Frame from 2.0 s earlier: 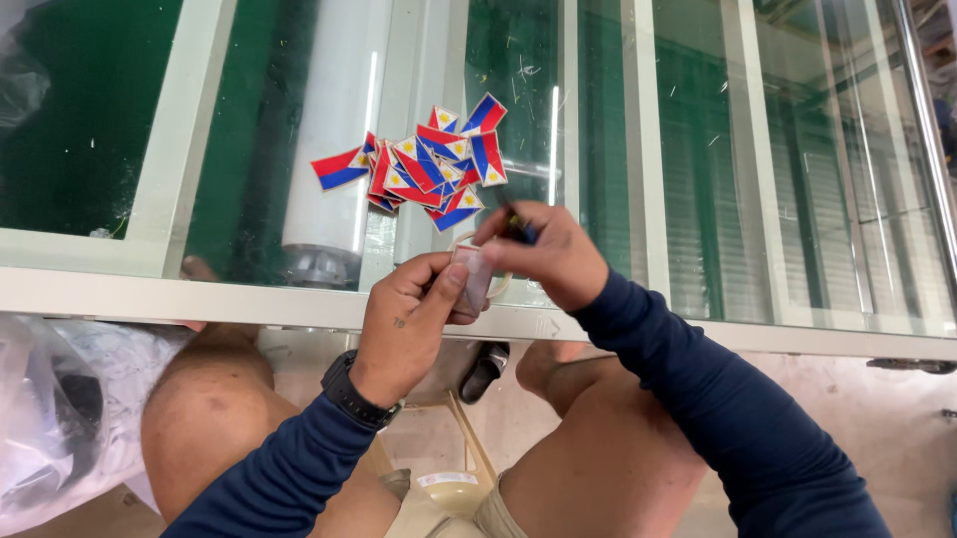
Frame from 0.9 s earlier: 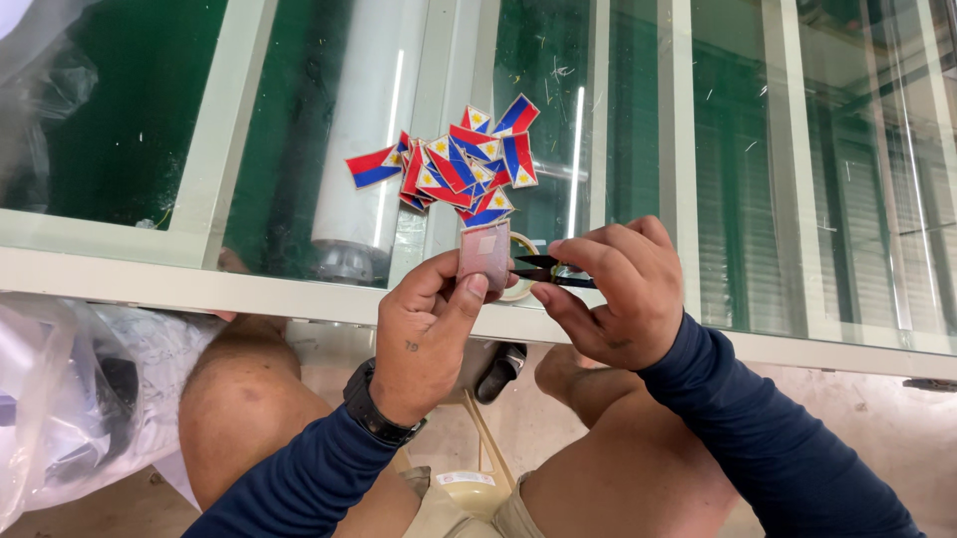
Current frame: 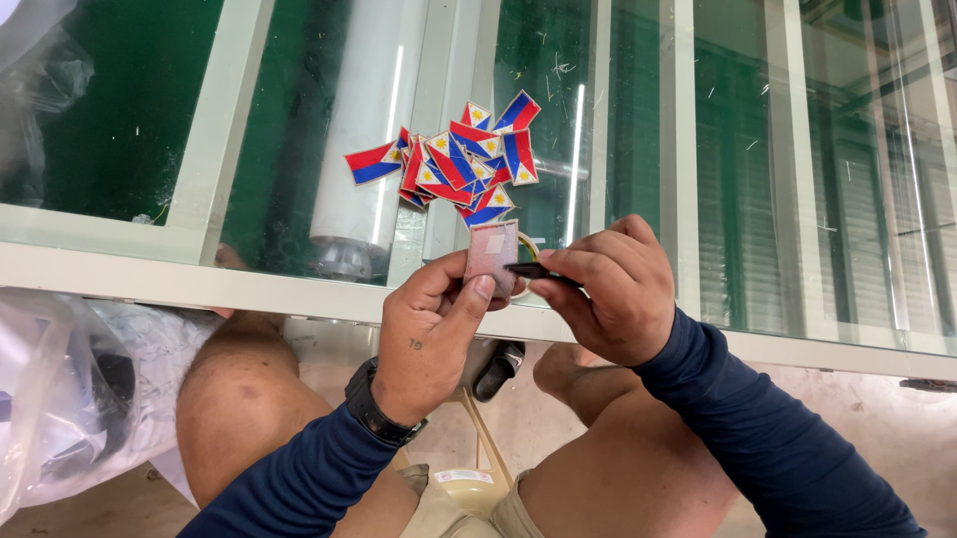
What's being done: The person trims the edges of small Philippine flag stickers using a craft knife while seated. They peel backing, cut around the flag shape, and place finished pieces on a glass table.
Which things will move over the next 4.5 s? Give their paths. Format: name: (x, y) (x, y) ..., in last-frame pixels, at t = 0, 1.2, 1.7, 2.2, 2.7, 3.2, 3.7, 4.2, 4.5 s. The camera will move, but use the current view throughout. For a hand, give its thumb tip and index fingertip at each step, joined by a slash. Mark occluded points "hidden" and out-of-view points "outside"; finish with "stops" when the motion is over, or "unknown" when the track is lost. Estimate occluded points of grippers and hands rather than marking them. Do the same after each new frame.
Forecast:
Philippine flag patch: (492, 257) (489, 252) (485, 243) (494, 236) (509, 227) (496, 244) (499, 259) stops
black thread snips: (541, 272) (566, 239) (551, 247) (569, 246) (583, 245) (573, 230) (554, 242) (576, 239) (631, 194)
left hand: (485, 281)/(500, 257) (486, 264)/(493, 266) (475, 270)/(496, 259) (483, 263)/(484, 267) (488, 264)/(486, 257) (500, 271)/(495, 270) (500, 280)/(498, 241) (499, 270)/(494, 259) (511, 268)/(504, 262)
right hand: (533, 285)/(554, 261) (545, 237)/(542, 240) (520, 262)/(522, 267) (537, 251)/(544, 256) (545, 248)/(548, 253) (544, 243)/(534, 253) (537, 247)/(528, 263) (533, 258)/(532, 250) (584, 209)/(574, 221)

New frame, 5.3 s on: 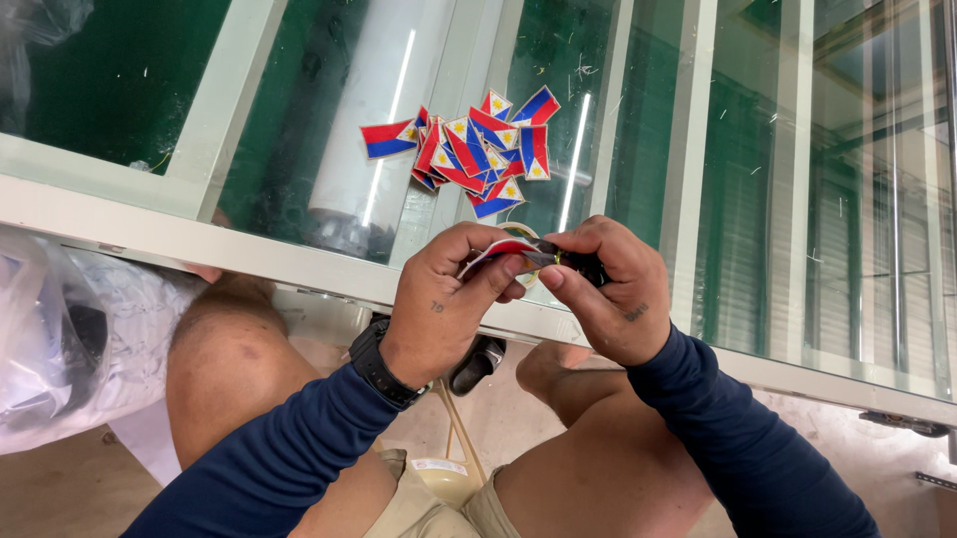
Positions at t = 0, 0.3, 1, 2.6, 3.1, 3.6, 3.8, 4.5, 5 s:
Philippine flag patch: (498, 254) (501, 253) (487, 252) hidden (446, 194) (506, 192) (514, 205) (412, 158) (439, 202)
black thread snips: (562, 259) (562, 257) (551, 260) (625, 203) (532, 156) (570, 164) (569, 182) (507, 195) (544, 172)
roll of white tape: (516, 244) (516, 244) (516, 244) (516, 244) (516, 244) (516, 244) (516, 244) (484, 221) (492, 189)
right hand: (544, 271)/(554, 248) (545, 268)/(556, 249) (533, 270)/(545, 249) (583, 189)/(582, 179) (518, 154)/(499, 168) (535, 187)/(529, 158) (537, 196)/(531, 166) (497, 210)/(511, 196) (518, 175)/(530, 168)

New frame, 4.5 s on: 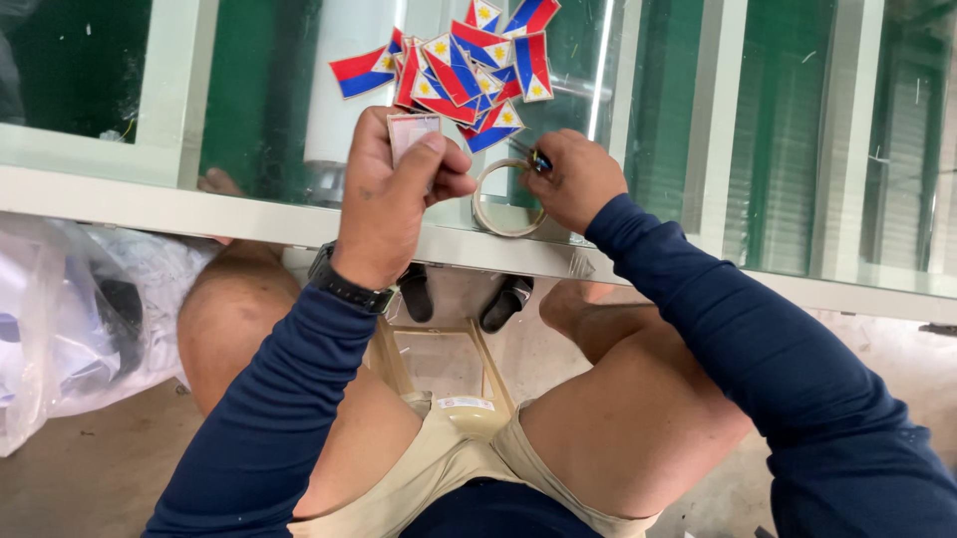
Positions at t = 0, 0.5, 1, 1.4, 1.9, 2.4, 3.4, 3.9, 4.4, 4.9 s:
Philippine flag patch: (414, 138) (455, 180) (442, 171) (447, 163) (450, 166) (454, 165) (459, 158) (456, 140) (488, 155) (486, 145)
black thread snips: (535, 158) (580, 127) (575, 134) (524, 173) (515, 168) (508, 169) (545, 143) (536, 158) (534, 172) (535, 161)
roll of white tape: (510, 199) (526, 162) (517, 171) (509, 173) (509, 172) (511, 174) (506, 173) (483, 183) stops
left hand: (430, 140)/(420, 130) (483, 176)/(494, 192) (482, 178)/(478, 174) (482, 167)/(477, 157) (487, 174)/(480, 154) (489, 174)/(480, 153) (478, 168)/(472, 147) (429, 147)/(465, 108) (476, 184)/(505, 134) (480, 187)/(503, 130)
right hand: (524, 178)/(540, 159) (546, 135)/(562, 124) (546, 148)/(562, 129) (525, 189)/(522, 161) (520, 188)/(513, 154) (519, 184)/(515, 157) (520, 164)/(526, 163) (510, 180)/(502, 173) (523, 188)/(514, 181) (519, 179)/(509, 174)

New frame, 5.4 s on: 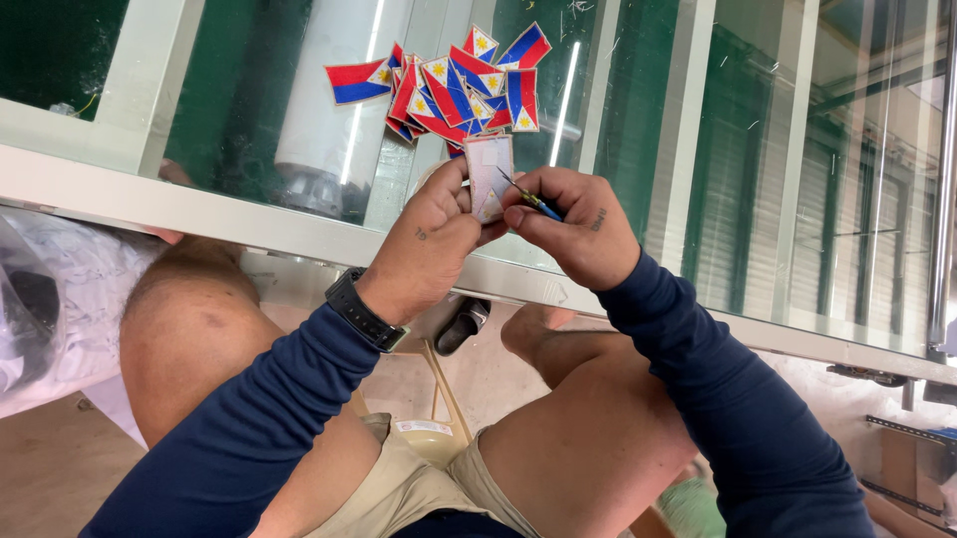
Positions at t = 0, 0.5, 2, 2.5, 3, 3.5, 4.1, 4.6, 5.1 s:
Philippine flag patch: (489, 178) (482, 169) (487, 171) (492, 167) (486, 172) (479, 171) (546, 178) (762, 252) (762, 252)
black thread snips: (531, 199) (531, 190) (545, 189) (547, 190) (552, 182) (561, 171) (606, 180) (846, 267) hidden
left hand: (482, 215)/(506, 166) (479, 216)/(499, 157) (497, 208)/(516, 158) (500, 200)/(500, 196) (500, 204)/(495, 178) (499, 197)/(491, 169) (511, 205)/(505, 176) (447, 228)/(448, 183) (467, 177)/(459, 173)
right hand: (515, 216)/(509, 210) (513, 205)/(505, 200) (508, 202)/(518, 201) (521, 193)/(522, 189) (508, 201)/(510, 200) (530, 189)/(511, 187) (573, 193)/(577, 178) (834, 225)/(840, 224) (641, 199)/(634, 201)

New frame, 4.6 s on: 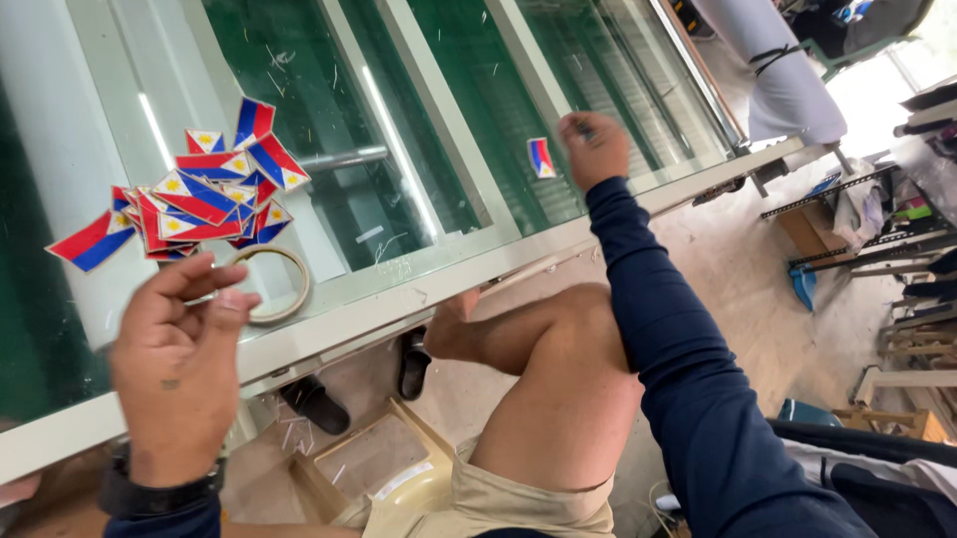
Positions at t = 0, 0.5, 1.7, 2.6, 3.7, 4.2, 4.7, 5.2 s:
Philippine flag patch: (262, 226) (262, 226) (82, 181) (251, 297) (269, 214) (222, 199) (264, 212) (314, 240)
black thread snips: (583, 131) hidden (318, 238) (340, 273) (331, 215) (395, 118) (380, 179) (402, 100)
roll of white tape: (269, 284) (269, 284) (269, 284) (281, 251) (217, 237) stops
left hand: (233, 295)/(212, 260) (252, 243)/(244, 244) (82, 174)/(64, 166) (274, 313)/(253, 253) (256, 212)/(258, 200) (227, 205)/(226, 183) (277, 223)/(262, 189) (307, 239)/(307, 211)
right hand: (554, 108)/(560, 105) (418, 172)/(419, 176) (313, 261)/(290, 235) (352, 286)/(332, 268) (317, 232)/(322, 222) (378, 129)/(365, 129) (326, 215)/(328, 161) (374, 105)/(378, 129)

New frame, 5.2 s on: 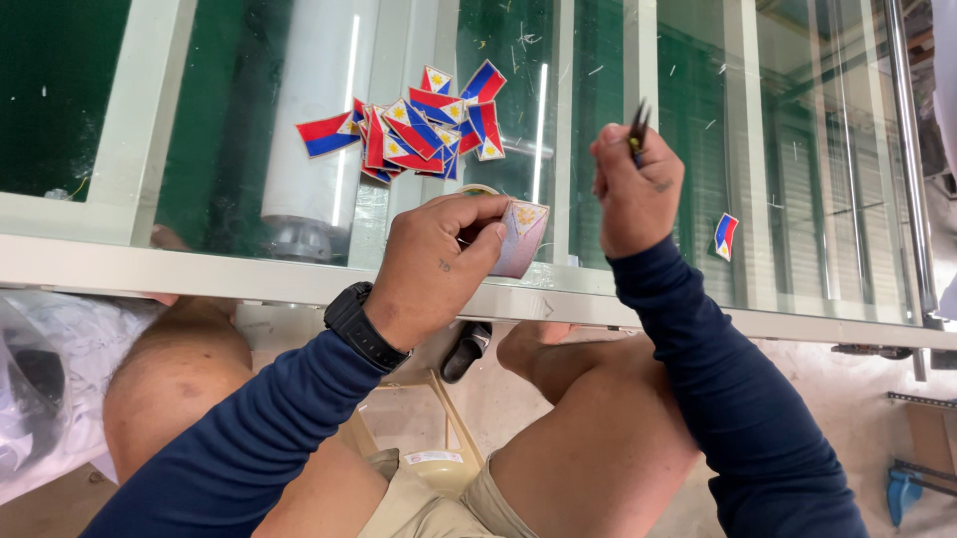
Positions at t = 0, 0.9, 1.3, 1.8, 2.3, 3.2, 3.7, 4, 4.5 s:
Philippine flag patch: (519, 239) (508, 247) (511, 244) (501, 254) (504, 257) (493, 259) (492, 260) (467, 225) hidden
black thread snips: (639, 134) (541, 214) (555, 205) (549, 222) (546, 224) (537, 234) (534, 237) (599, 154) (486, 247)
roll of white tape: (478, 202) (478, 202) (478, 202) (478, 202) (478, 202) (478, 202) (478, 202) (478, 202) (480, 225)
left hand: (496, 228)/(506, 201) (489, 231)/(503, 207) (488, 231)/(504, 209) (477, 230)/(500, 215) (482, 234)/(504, 221) (486, 228)/(506, 230) (487, 229)/(506, 234) (454, 206)/(467, 201) (418, 244)/(410, 235)
right hand: (610, 129)/(597, 151) (534, 229)/(540, 196) (542, 220)/(550, 190) (537, 239)/(547, 195) (534, 243)/(543, 202) (535, 253)/(535, 213) (541, 251)/(541, 223) (597, 162)/(577, 168) (484, 266)/(484, 245)

